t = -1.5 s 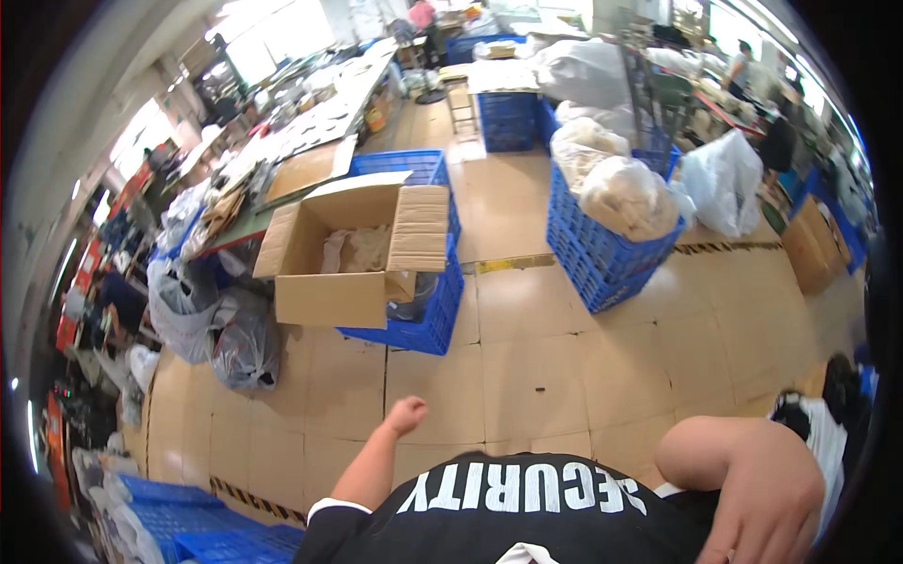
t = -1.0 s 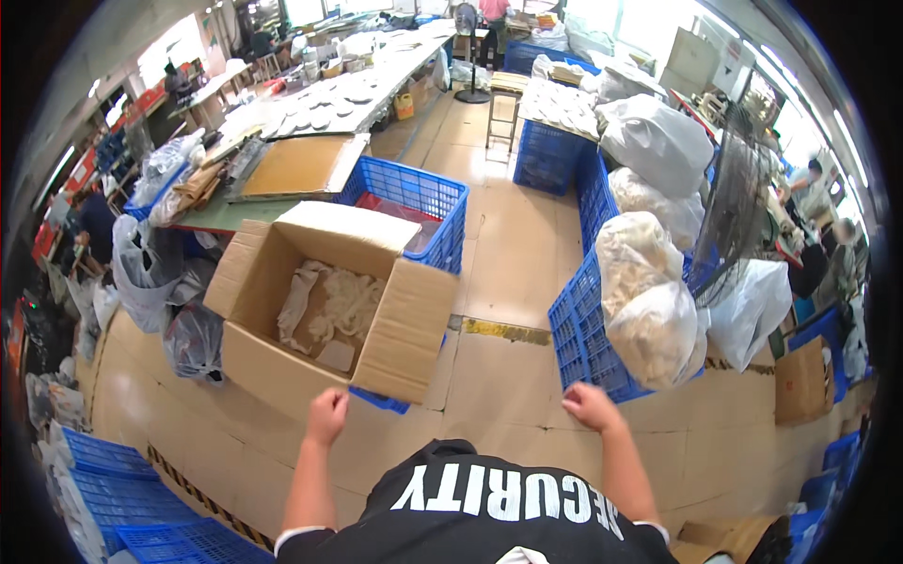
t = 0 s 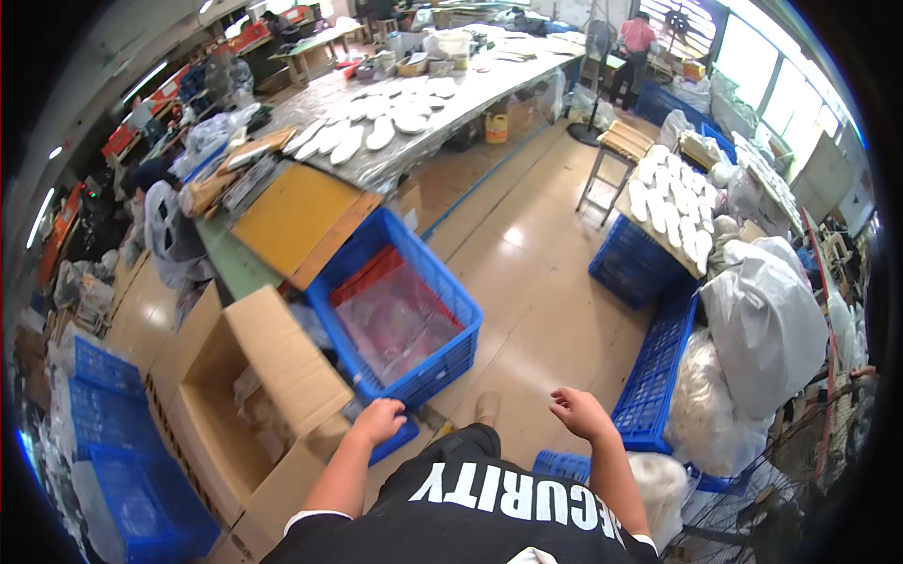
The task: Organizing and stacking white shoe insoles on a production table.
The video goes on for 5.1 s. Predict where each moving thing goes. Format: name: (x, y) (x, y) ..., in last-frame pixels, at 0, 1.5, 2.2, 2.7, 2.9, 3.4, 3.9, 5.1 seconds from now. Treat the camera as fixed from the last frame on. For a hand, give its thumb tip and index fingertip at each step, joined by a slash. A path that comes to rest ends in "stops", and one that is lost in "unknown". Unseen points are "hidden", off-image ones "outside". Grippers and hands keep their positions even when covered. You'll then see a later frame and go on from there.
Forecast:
fanned stack of cream insoles: (514, 52) (514, 52) (514, 52) (514, 52) (514, 52) (514, 52) (508, 57) (507, 71)
left hand: (403, 419)/(402, 408) (467, 296)/(462, 309) (416, 151)/(412, 154) (459, 96)/(458, 99) (475, 78)/(476, 82) (501, 63)/(500, 74) (503, 64)/(501, 67) (507, 77)/(500, 81)
right hand: (554, 408)/(556, 402) (532, 193)/(531, 195) (553, 185)/(555, 190) (569, 180)/(569, 183) (565, 161)/(565, 165) (540, 61)/(539, 64) (529, 59)/(530, 61) (541, 65)/(531, 76)

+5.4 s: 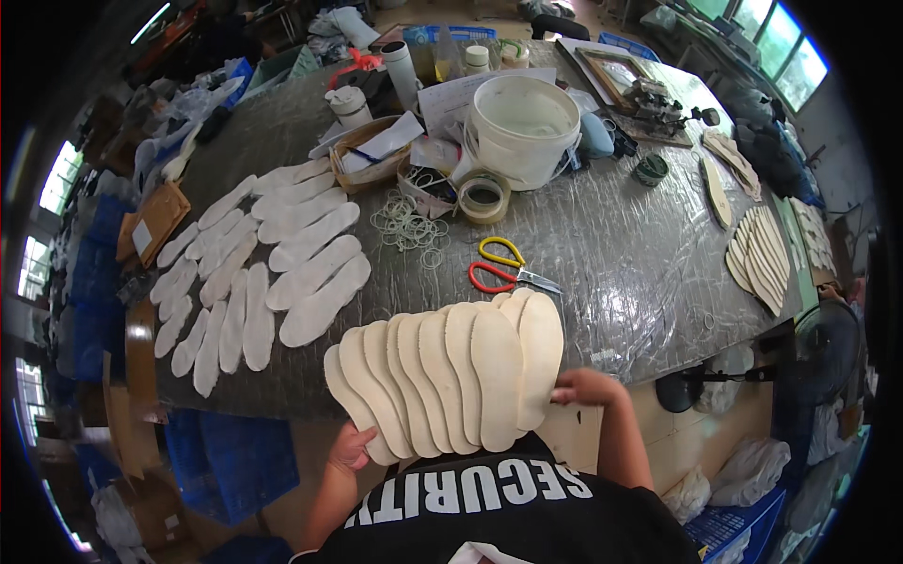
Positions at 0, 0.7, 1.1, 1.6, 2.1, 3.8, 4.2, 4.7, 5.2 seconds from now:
fanned stack of cream insoles: (444, 378) (477, 343) (489, 340) (489, 340) (495, 345) (484, 323) stops
red and yellow scissors: (508, 269) (529, 246) (466, 259) (345, 161) (364, 162) stops
white fleece insole: (325, 299) (325, 299) (325, 299) (325, 299) (325, 299) (325, 299) (327, 321) (343, 392) (313, 395)
cream insole marked 47: hidden hidden hidden hidden hidden (553, 338) (545, 354) (552, 352) (348, 410)
left hand: (377, 429)/(379, 407) (420, 378)/(418, 358) (428, 301)/(409, 268) (328, 169)/(341, 165) (359, 200)/(362, 207) (287, 344)/(284, 337) (317, 369)/(326, 363) (324, 351)/(338, 346) (303, 404)/(320, 356)
right hand: (554, 390)/(553, 377) (554, 248)/(554, 233) (501, 247)/(492, 233) (517, 286)/(521, 263) (579, 372)/(601, 372) (562, 356)/(566, 360) (552, 364)/(555, 365) (551, 372)/(555, 358) (363, 406)/(355, 397)

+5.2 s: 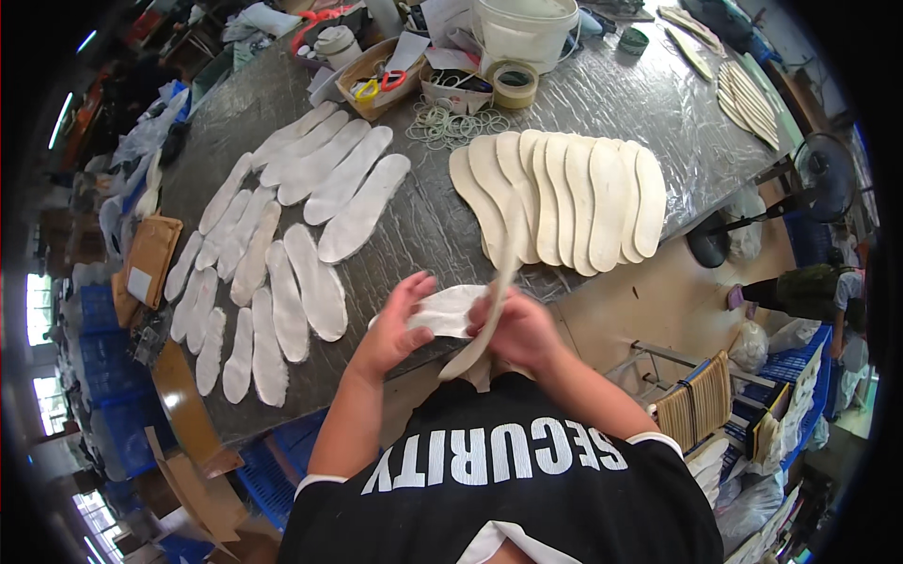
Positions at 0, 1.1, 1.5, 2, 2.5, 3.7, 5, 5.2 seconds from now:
white fleece insole: (444, 310) (463, 291) (476, 291) hidden hidden hidden (399, 341) (400, 344)
cream insole marked 47: (487, 313) (407, 327) (434, 309) (450, 302) (452, 300) (417, 324) (423, 336) (422, 335)
left hand: (429, 333)/(418, 278) (399, 373)/(376, 309) (422, 349)/(405, 287) (432, 338)/(427, 276) (435, 336)/(430, 275) (414, 338)/(406, 279) (372, 366)/(371, 355) (375, 365)/(376, 364)
right hand: (503, 301)/(490, 295) (511, 293)/(512, 276) (500, 307)/(496, 288) (500, 313)/(493, 288) (499, 312)/(492, 287) (455, 349)/(437, 278) (432, 364)/(399, 323) (430, 366)/(398, 325)

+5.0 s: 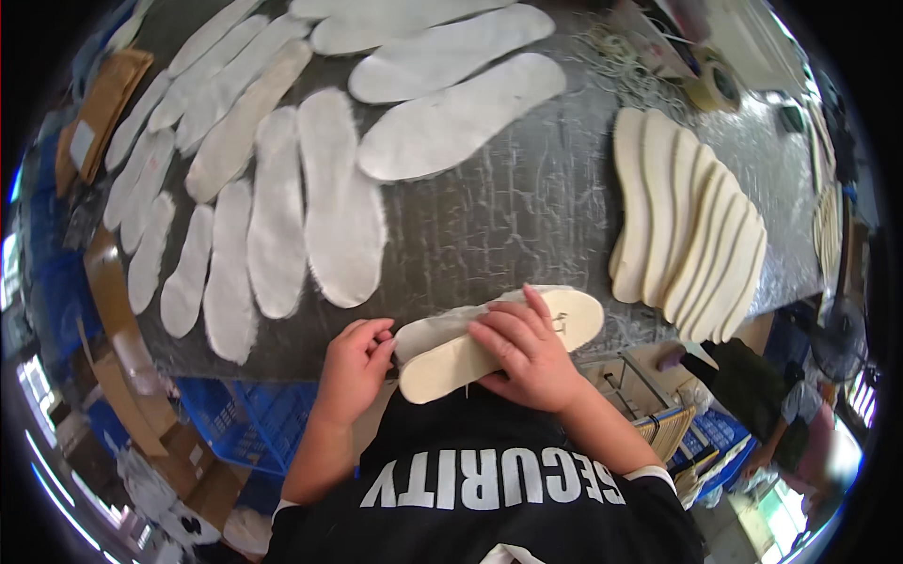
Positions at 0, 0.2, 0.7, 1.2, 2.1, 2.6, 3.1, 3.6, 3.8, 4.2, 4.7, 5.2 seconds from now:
white fleece insole: (444, 327) (438, 327) (436, 320) (440, 316) (428, 316) hidden hidden hidden hidden hidden (503, 341) (484, 311)
cream insole marked 47: (494, 347) (493, 345) (488, 340) (491, 335) (485, 333) (466, 330) (479, 328) (491, 327) (492, 322) (492, 321) (486, 319) hidden
left hand: (392, 346)/(392, 327) (395, 343)/(394, 339) (409, 338)/(414, 339) (415, 341)/(422, 340) (428, 344)/(424, 331) (425, 360)/(397, 305) (431, 364)/(413, 311) (472, 380)/(474, 312) (473, 362)/(474, 301) (461, 362)/(456, 300) (457, 358)/(458, 328) (472, 339)/(458, 304)
right hand: (486, 379)/(470, 323) (483, 381)/(468, 324) (486, 362)/(476, 314) (491, 359)/(483, 306) (482, 359)/(473, 303) (468, 364)/(456, 306) (493, 364)/(498, 296) (488, 377)/(501, 294) (492, 374)/(503, 288) (542, 358)/(527, 312) (539, 349)/(537, 312) (497, 345)/(499, 308)

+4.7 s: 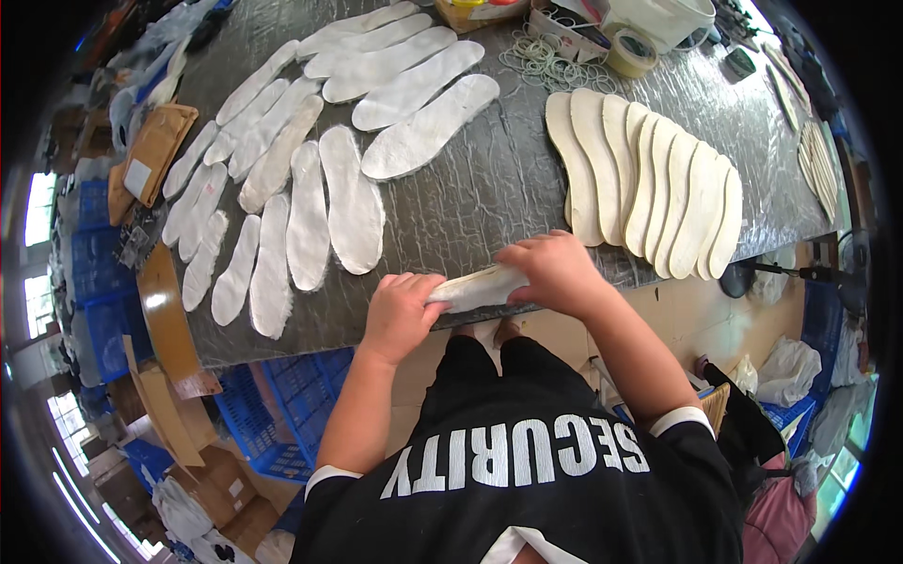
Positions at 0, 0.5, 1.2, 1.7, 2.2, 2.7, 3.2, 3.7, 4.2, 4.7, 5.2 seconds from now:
white fleece insole: (483, 289) (466, 269) (395, 289) (156, 300) hidden hidden hidden hidden hidden hidden hidden
cream insole marked 47: (473, 281) hidden hidden (155, 305) (164, 306) stops
white fleece insole: (351, 199) (351, 199) (351, 199) (351, 199) (351, 199) (419, 255) (426, 239) (426, 239) (426, 239) (465, 252) hidden
cream insole marked 47: hidden hidden hidden hidden hidden (728, 224) (728, 224) (774, 229) (544, 155) (444, 266) (445, 265)
left hand: (447, 308)/(443, 280) (462, 297)/(445, 265) (407, 348)/(368, 317) (171, 338)/(160, 336) (307, 244)/(304, 231) (320, 213)/(322, 206) (581, 260)/(599, 244) (650, 260)/(661, 237) (527, 112)/(578, 155) (398, 298)/(425, 226) (405, 296)/(431, 223)
right hand: (517, 294)/(507, 261) (483, 298)/(476, 263) (526, 272)/(528, 225) (548, 257)/(549, 228) (428, 263)/(446, 250) (499, 289)/(492, 264) (707, 277)/(723, 262) (782, 275)/(778, 271) (521, 301)/(534, 286) (491, 312)/(498, 284) (491, 313)/(502, 281)

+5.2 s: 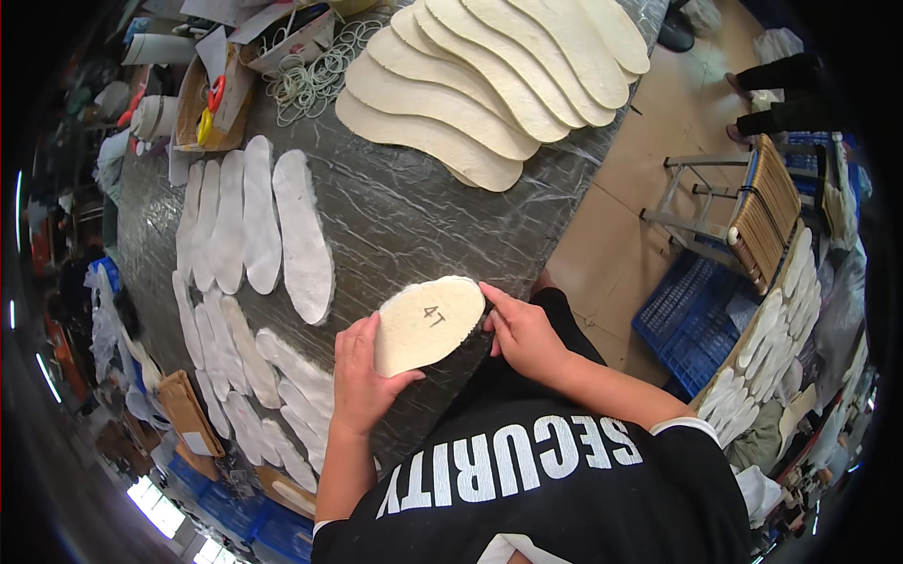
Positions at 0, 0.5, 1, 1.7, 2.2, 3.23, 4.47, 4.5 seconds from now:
white fleece insole: hidden hidden hidden (409, 304) (417, 299) (405, 330) (393, 327) (393, 328)
left hand: (420, 378)/(376, 314) (421, 376)/(376, 311) (420, 372)/(381, 311) (384, 362)/(367, 340) (384, 341)/(378, 334) (385, 353)/(392, 345) (387, 354)/(392, 352) (388, 356)/(393, 354)
right hand: (499, 322)/(481, 286) (497, 322)/(479, 284) (479, 347)/(468, 275) (480, 338)/(454, 279) (502, 338)/(463, 272) (411, 344)/(403, 338) (407, 323)/(404, 317) (407, 324)/(403, 319)

